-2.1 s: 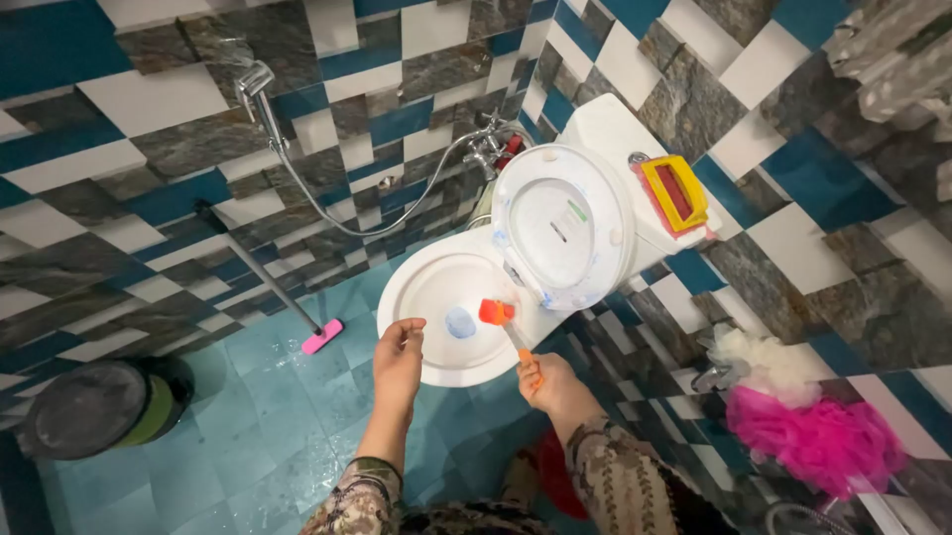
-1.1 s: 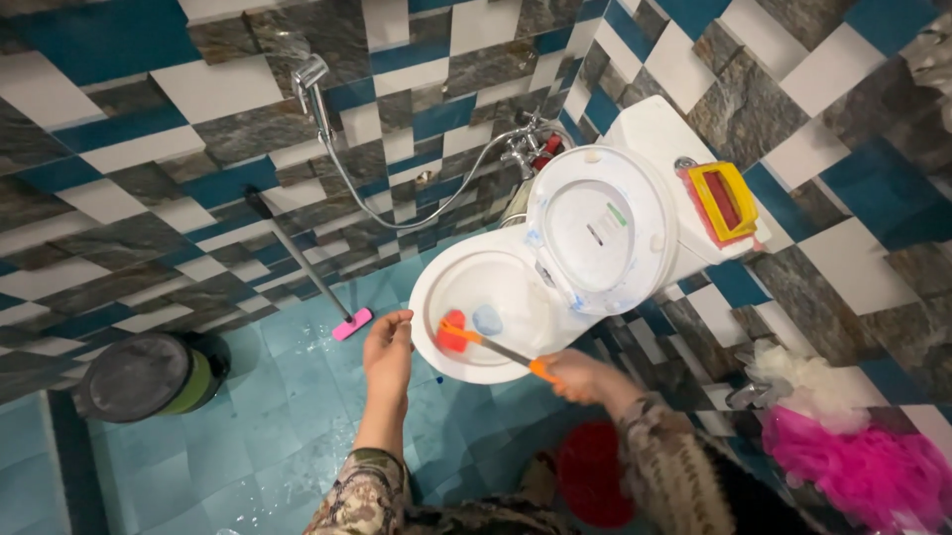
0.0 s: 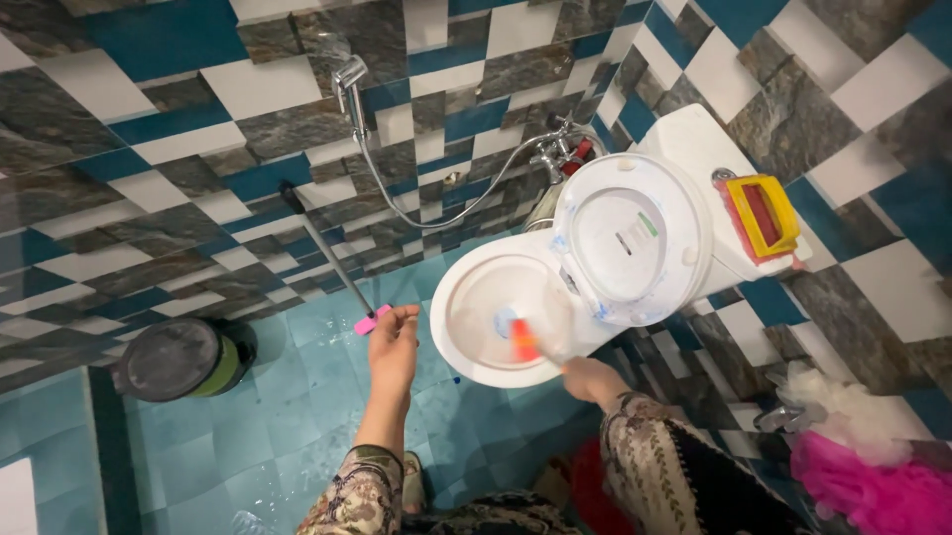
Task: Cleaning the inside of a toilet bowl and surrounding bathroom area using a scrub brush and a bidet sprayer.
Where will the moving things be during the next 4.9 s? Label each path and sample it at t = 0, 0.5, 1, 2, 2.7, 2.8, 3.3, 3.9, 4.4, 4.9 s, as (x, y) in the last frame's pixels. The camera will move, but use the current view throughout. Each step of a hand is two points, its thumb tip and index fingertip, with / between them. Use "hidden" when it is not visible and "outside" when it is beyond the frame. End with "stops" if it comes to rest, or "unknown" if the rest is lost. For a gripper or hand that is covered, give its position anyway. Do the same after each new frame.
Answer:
orange toilet brush: (546, 355) (554, 354) (545, 354) (549, 355) (567, 323) (558, 315) (520, 306) (552, 302) (553, 316) (564, 315)
left hand: (413, 319)/(418, 310) (412, 317)/(417, 308) (424, 312)/(429, 303) (430, 308)/(435, 299) (424, 306)/(431, 297) (422, 303)/(428, 296) (410, 302)/(411, 294) (411, 293)/(412, 285) (413, 295)/(414, 286) (420, 293)/(423, 284)
right hand: (558, 369)/(563, 381) (566, 366)/(568, 380) (572, 369)/(570, 368) (579, 369)/(578, 372) (606, 354)/(596, 337) (605, 350)/(591, 329) (541, 313)/(541, 314) (564, 299)/(567, 300) (552, 304)/(578, 312) (576, 310)/(585, 318)

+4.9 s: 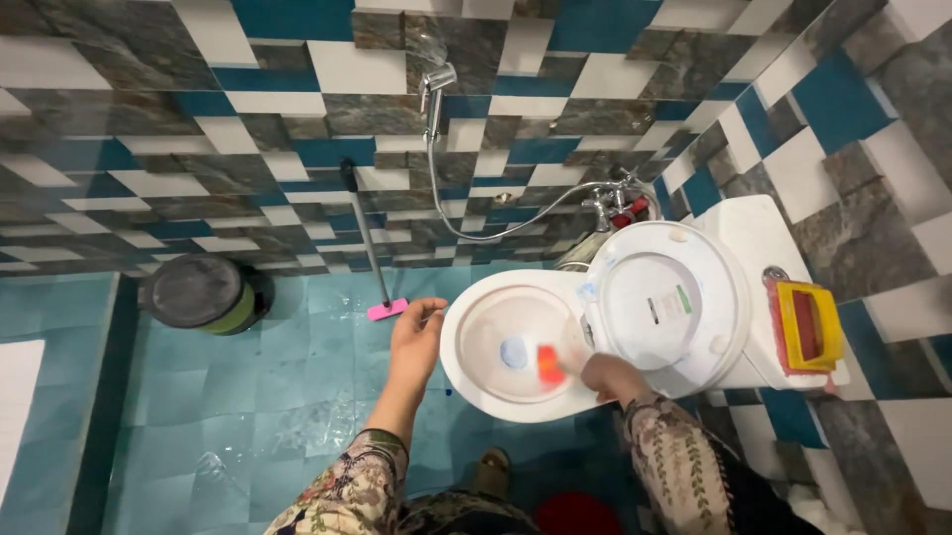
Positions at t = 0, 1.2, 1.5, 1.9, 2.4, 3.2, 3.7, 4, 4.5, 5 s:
orange toilet brush: (570, 370) (512, 374) (505, 371) (522, 354) (496, 373) (508, 355) (509, 358) (527, 350) (486, 350) (543, 353)
left hand: (440, 312)/(444, 303) (415, 327)/(424, 318) (401, 331)/(409, 322) (359, 345)/(367, 334) (394, 333)/(402, 326) (405, 336)/(412, 330) (423, 341)/(432, 336) (413, 341)/(422, 337) (409, 328)/(418, 321) (398, 348)/(407, 338)
right hand: (584, 369)/(590, 380) (540, 390)/(538, 404) (538, 392)/(541, 409) (531, 381)/(527, 390) (533, 393)/(535, 405) (530, 377)/(533, 393) (518, 388)/(514, 401) (518, 368)/(510, 377) (479, 374)/(468, 386) (519, 363)/(512, 364)

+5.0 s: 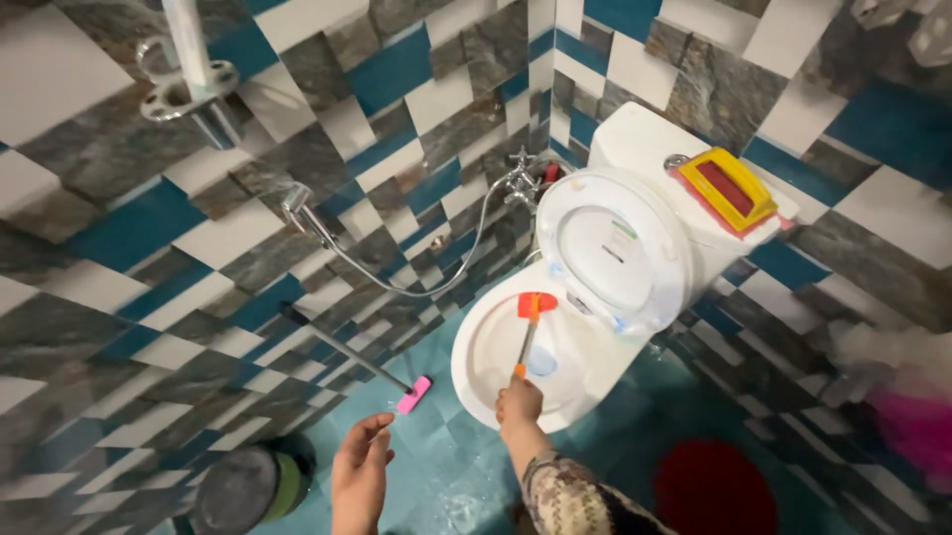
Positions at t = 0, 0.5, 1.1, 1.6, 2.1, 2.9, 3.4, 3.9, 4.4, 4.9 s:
orange toilet brush: (527, 346) (497, 377) (507, 362) (536, 395) (523, 373) (536, 370) (565, 385) (531, 374) (565, 388) (542, 394)
left hand: (383, 433)/(388, 419) (398, 407)/(405, 397) (422, 411)/(430, 399) (424, 408)/(433, 396) (391, 426)/(397, 414) (392, 405)/(399, 395) (391, 402)/(397, 390) (386, 409)/(393, 396) (387, 411)/(394, 399) (384, 417)/(392, 405)
right hand: (514, 369)/(507, 374) (512, 382)/(516, 392) (525, 390)/(526, 400) (604, 406)/(608, 406) (569, 363)/(588, 369) (577, 366)/(601, 359) (604, 366)/(622, 348) (572, 369)/(580, 364) (612, 378)/(623, 374) (579, 394)/(589, 393)

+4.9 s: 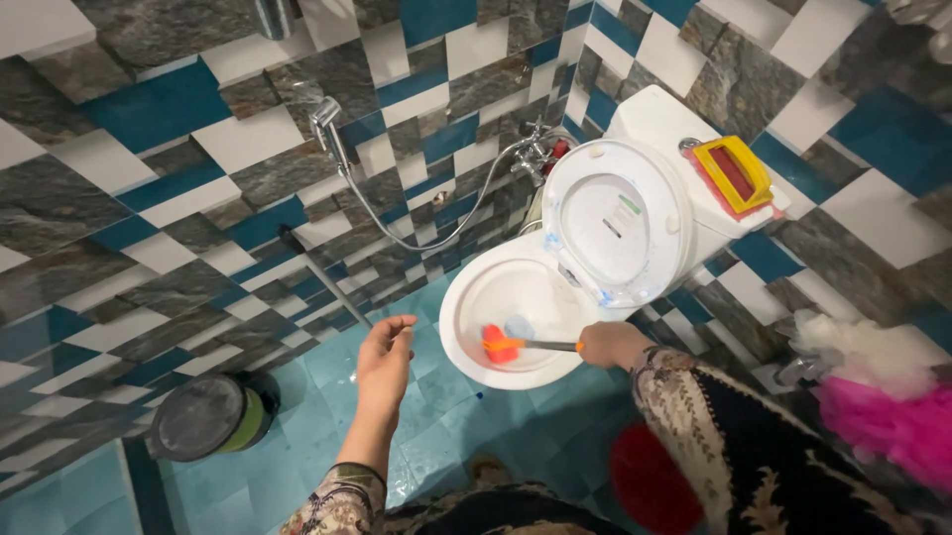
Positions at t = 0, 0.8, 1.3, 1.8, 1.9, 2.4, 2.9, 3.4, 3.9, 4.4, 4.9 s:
orange toilet brush: (546, 345) (538, 340) (574, 345) (564, 353) (583, 335) (529, 340) (534, 311) (575, 288) (593, 325) (599, 316) (603, 327)
left hand: (409, 330)/(415, 321) (399, 334)/(406, 322) (402, 333)/(409, 322) (410, 328)/(416, 318) (409, 324)/(415, 315) (407, 320)/(412, 311) (410, 310)/(417, 302) (413, 311)/(420, 303) (439, 298)/(445, 289) (460, 301)/(467, 292) (469, 309)/(478, 301)
right hand: (583, 347)/(591, 349) (571, 349)/(581, 358) (595, 355)/(601, 356) (599, 363)/(605, 364) (617, 353)/(623, 355) (544, 348)/(554, 356) (546, 316)/(546, 326) (616, 308)/(618, 309) (627, 343)/(630, 354) (631, 333)/(633, 354) (637, 340)/(635, 364)

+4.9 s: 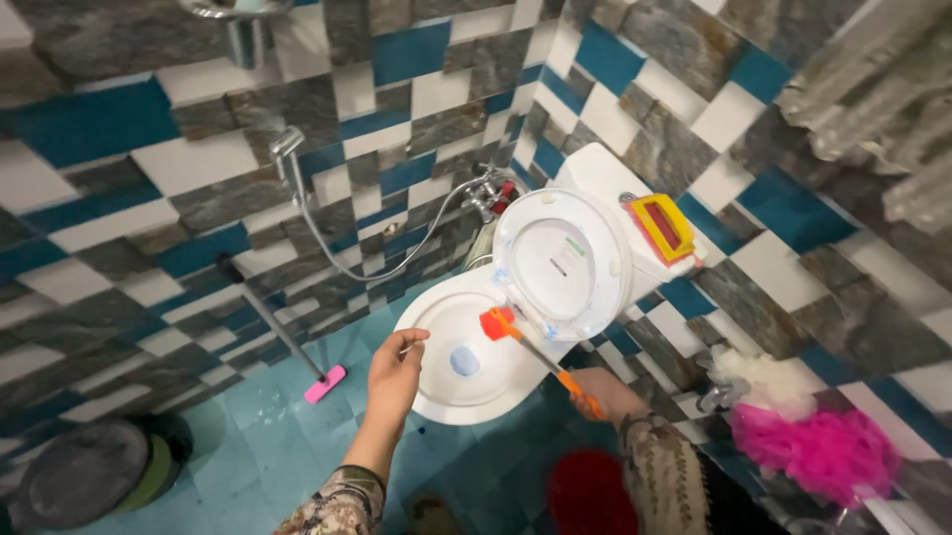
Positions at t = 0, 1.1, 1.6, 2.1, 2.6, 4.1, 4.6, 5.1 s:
orange toilet brush: (538, 357) (474, 367) (459, 358) (463, 345) (469, 341) (428, 346) (427, 341) (421, 341)
left hand: (419, 344)/(427, 336) (483, 365)/(488, 387) (452, 374)/(455, 381) (443, 359)/(441, 361) (452, 364)/(451, 363) (397, 341)/(406, 347) (402, 332)/(410, 336) (409, 323)/(414, 326)
right hand: (570, 369)/(568, 391) (483, 377)/(471, 380) (477, 378)/(457, 385) (594, 437)/(573, 418) (528, 491)/(519, 472) (452, 432)/(445, 418) (452, 420)/(445, 407) (454, 434)/(448, 419)

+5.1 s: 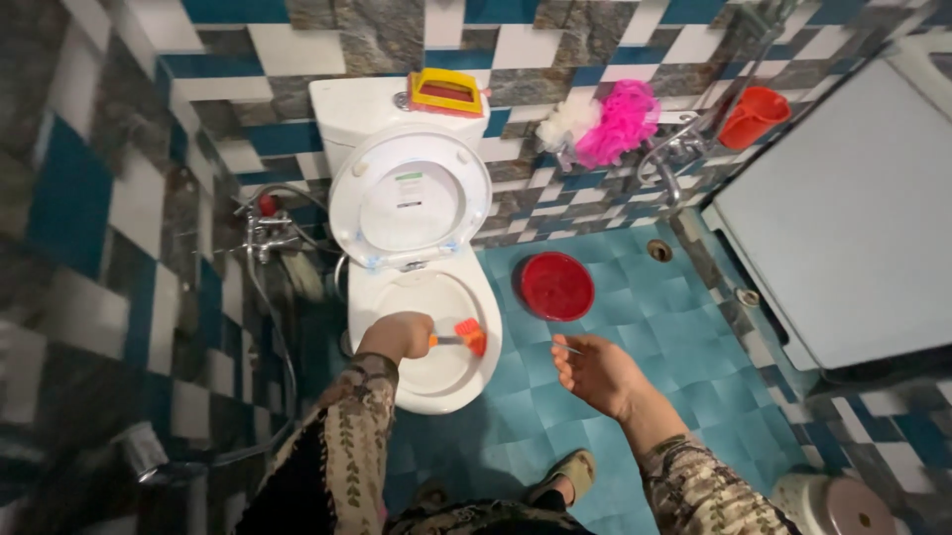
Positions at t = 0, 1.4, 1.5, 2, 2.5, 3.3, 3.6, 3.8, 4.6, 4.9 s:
orange toilet brush: (446, 339) (448, 306) (450, 306) (476, 316) (501, 320) (487, 325) (465, 331) (489, 317) (480, 324) (507, 292)
left hand: (424, 343)/(424, 340) (438, 316)/(436, 315) (437, 317)/(436, 316) (480, 338)/(479, 341) (498, 323)/(487, 317) (219, 400)/(100, 408) (238, 395)/(116, 420) (242, 397)/(123, 411) (251, 411)/(123, 410) (255, 415)/(124, 406)
right hand: (574, 338)/(554, 339) (585, 331)/(563, 333) (587, 331)/(565, 332) (483, 375)/(475, 315) (488, 336)/(483, 324) (488, 300)/(497, 306) (470, 293)/(479, 303) (491, 273)/(497, 279) (481, 266)/(484, 279) (497, 265)/(503, 267)

